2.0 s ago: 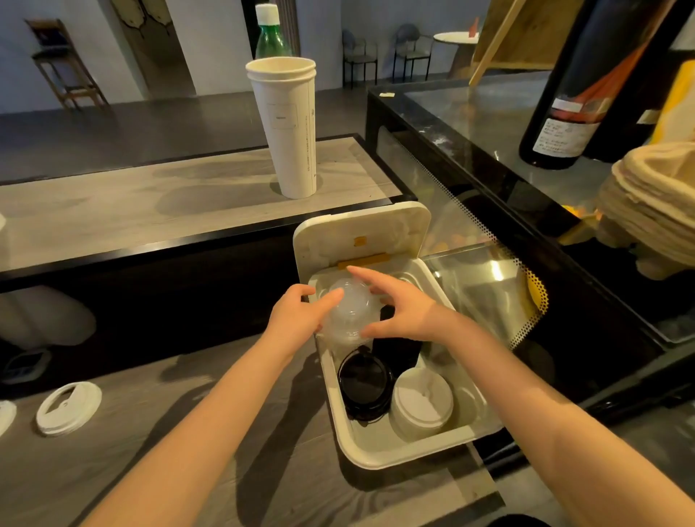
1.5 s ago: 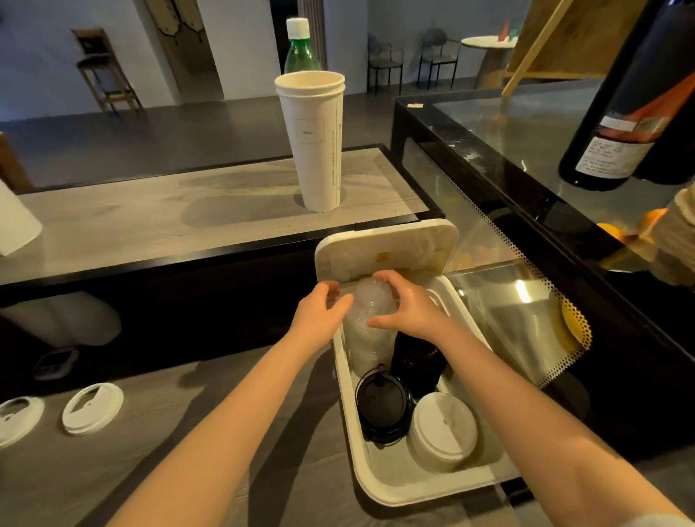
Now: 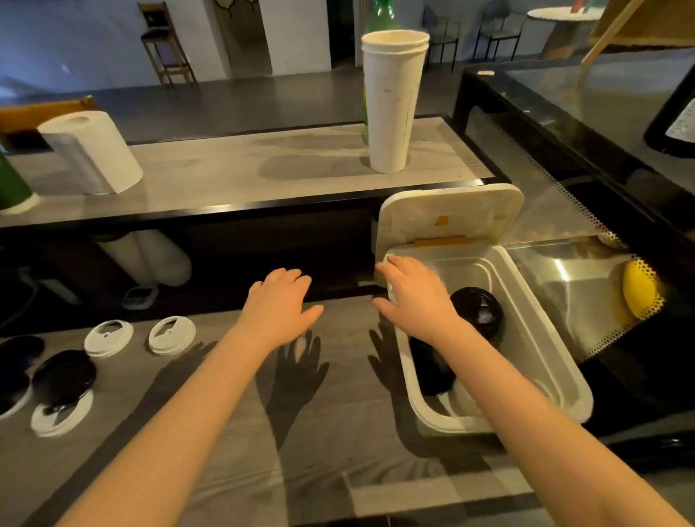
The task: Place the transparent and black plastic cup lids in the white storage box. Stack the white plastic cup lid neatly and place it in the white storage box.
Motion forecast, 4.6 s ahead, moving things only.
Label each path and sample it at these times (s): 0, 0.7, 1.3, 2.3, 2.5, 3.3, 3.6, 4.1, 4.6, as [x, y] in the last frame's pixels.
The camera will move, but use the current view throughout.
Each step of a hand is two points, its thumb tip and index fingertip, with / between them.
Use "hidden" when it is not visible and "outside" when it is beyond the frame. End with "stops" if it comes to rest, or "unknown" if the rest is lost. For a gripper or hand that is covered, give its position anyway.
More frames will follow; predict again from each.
white plastic cup lid: [172, 335] [172, 335] [172, 335] [147, 369] [138, 376] [53, 365] [60, 363] [110, 344] [152, 327]
white plastic cup lid: [62, 415] [62, 415] [62, 415] [43, 424] [24, 412] [48, 363] [59, 361] [111, 345] [154, 329]
left hand: [323, 300]/[311, 272] [91, 399]/[82, 392] [66, 407]/[42, 387] [41, 425]/[28, 402] [26, 411]/[5, 398] [30, 350]/[45, 350] [45, 360]/[52, 345] [91, 357]/[97, 334] [115, 339]/[97, 320]
right hand: [372, 293]/[374, 256] [154, 384]/[165, 359] [147, 362]/[173, 331] [126, 392]/[156, 346] [126, 377]/[140, 348] [46, 355]/[47, 334] [60, 350]/[65, 332] [109, 335]/[118, 325] [149, 322]/[165, 315]

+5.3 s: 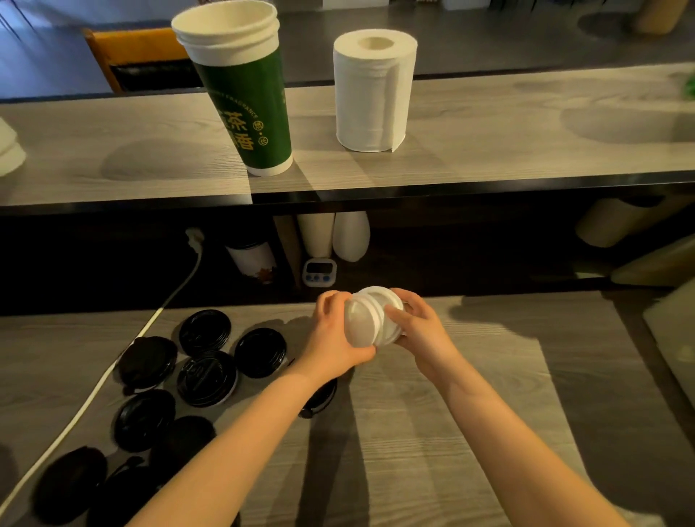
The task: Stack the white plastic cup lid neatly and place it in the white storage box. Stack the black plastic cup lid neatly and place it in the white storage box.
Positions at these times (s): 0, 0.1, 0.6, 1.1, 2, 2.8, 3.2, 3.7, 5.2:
white plastic cup lid: [362, 321] [367, 322] [455, 338] [639, 357] outside outside outside outside outside
black cup lid with tab: [319, 398] [319, 398] [319, 398] [319, 398] [319, 398] [319, 398] [319, 398] [319, 398] [301, 381]
left hand: [374, 347]/[353, 297] [383, 349]/[359, 301] [471, 371]/[437, 291] [611, 361]/[596, 326] outside outside outside outside [267, 370]/[249, 326]
right hand: [385, 306]/[385, 292] [388, 308]/[384, 293] [466, 338]/[467, 308] [670, 364]/[651, 324] outside outside outside outside [297, 405]/[303, 342]

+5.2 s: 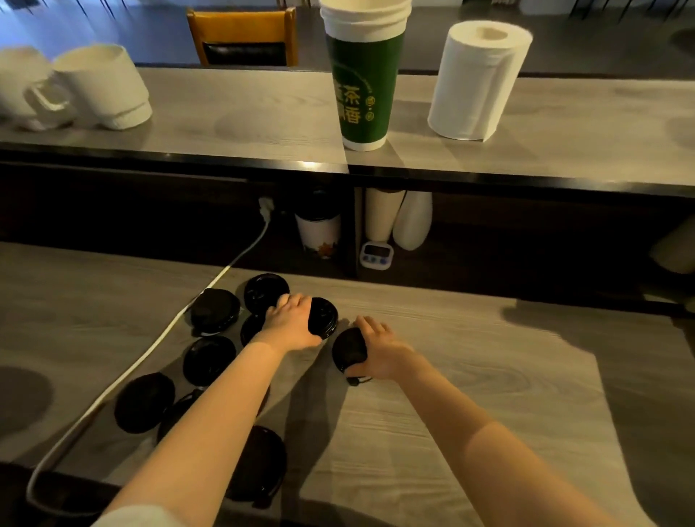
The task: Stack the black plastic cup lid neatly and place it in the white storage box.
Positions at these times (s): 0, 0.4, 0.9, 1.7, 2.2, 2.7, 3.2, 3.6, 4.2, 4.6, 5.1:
black cup lid with tab: [352, 351] [357, 349] [399, 334] outside outside outside outside outside stops
black embossed cup lid: [317, 317] [319, 318] [342, 318] [670, 337] outside outside outside outside outside outside outside
left hand: [322, 335]/[309, 293] [326, 336]/[311, 287] [354, 339]/[328, 298] [643, 359]/[586, 269] outside outside outside outside outside outside outside
right hand: [347, 372]/[356, 316] [354, 375]/[363, 327] [385, 352]/[405, 301] outside outside outside outside outside outside outside outside

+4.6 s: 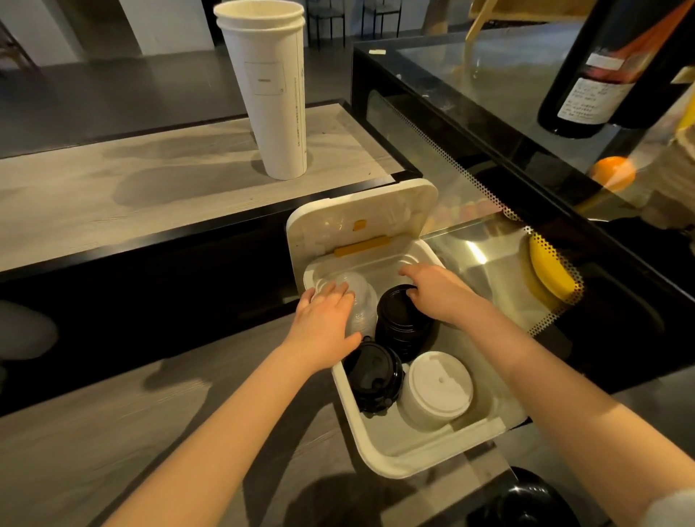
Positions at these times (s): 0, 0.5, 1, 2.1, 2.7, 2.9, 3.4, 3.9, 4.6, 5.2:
left hand: [362, 327]/[355, 285] [363, 329]/[357, 286] [345, 318]/[334, 282] outside outside outside outside outside outside outside
right hand: [407, 289]/[398, 268] [388, 327]/[411, 297] [385, 307]/[403, 288] outside outside outside outside outside outside outside

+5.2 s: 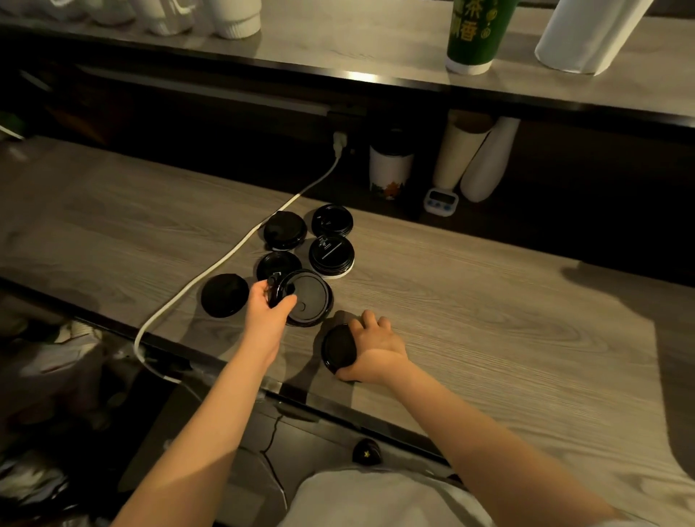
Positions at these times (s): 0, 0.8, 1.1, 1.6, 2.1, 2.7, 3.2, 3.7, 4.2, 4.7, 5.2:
black cup lid with tab: [301, 299] [371, 310] [382, 305] [397, 311] [399, 325] [415, 303] [528, 311] outside outside outside hidden
black cup lid with tab: [304, 297] [373, 308] [383, 304] [397, 310] [400, 324] [415, 303] [523, 310] outside outside outside hidden
black cup lid with tab: [343, 349] [385, 305] [388, 303] [393, 309] [398, 325] [416, 305] [510, 310] outside outside outside outside
black cup lid with tab: [307, 299] [307, 299] [307, 299] [307, 299] [307, 299] [317, 300] [425, 285] outside outside outside outside
left hand: [295, 297]/[278, 278] [349, 296]/[364, 288] [372, 301]/[376, 278] [379, 307]/[387, 282] [374, 318]/[370, 295] [335, 311]/[293, 282] [444, 310]/[403, 253] outside outside outside outside
right hand: [336, 371]/[349, 321] [370, 335]/[381, 269] [374, 336]/[383, 263] [403, 305]/[403, 280] [398, 317]/[402, 305] [417, 304]/[424, 287] [509, 307]/[517, 279] outside outside outside outside

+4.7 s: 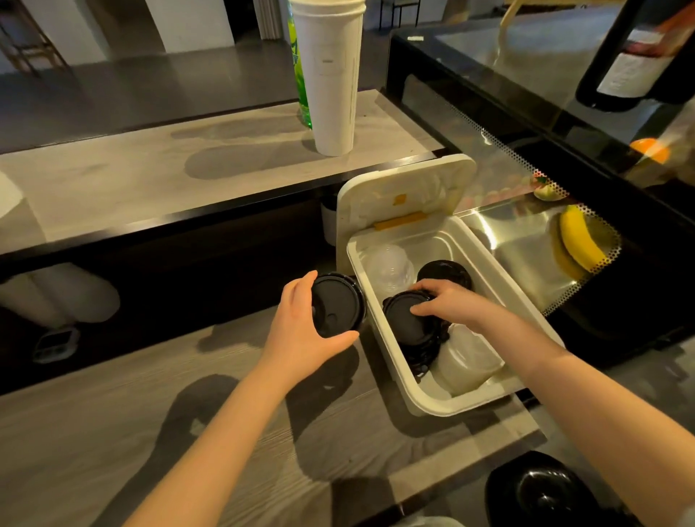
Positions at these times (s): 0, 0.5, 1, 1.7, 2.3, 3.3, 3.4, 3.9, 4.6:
black cup lid with tab: [336, 304] [348, 300] [356, 290] [422, 286] [412, 310] [411, 321] [411, 321] [411, 321] hidden
left hand: [359, 329]/[316, 263] [367, 324]/[326, 261] [375, 317]/[334, 253] [431, 317]/[410, 242] [393, 322]/[375, 274] [379, 322]/[366, 277] [368, 313]/[356, 276] [194, 354]/[183, 321] outside
right hand: [409, 309]/[401, 292] [414, 313]/[438, 319] [407, 351]/[417, 306] [424, 278]/[421, 266] [418, 297]/[432, 286] [406, 320]/[404, 289] [406, 304]/[408, 274] [235, 334]/[235, 305] outside

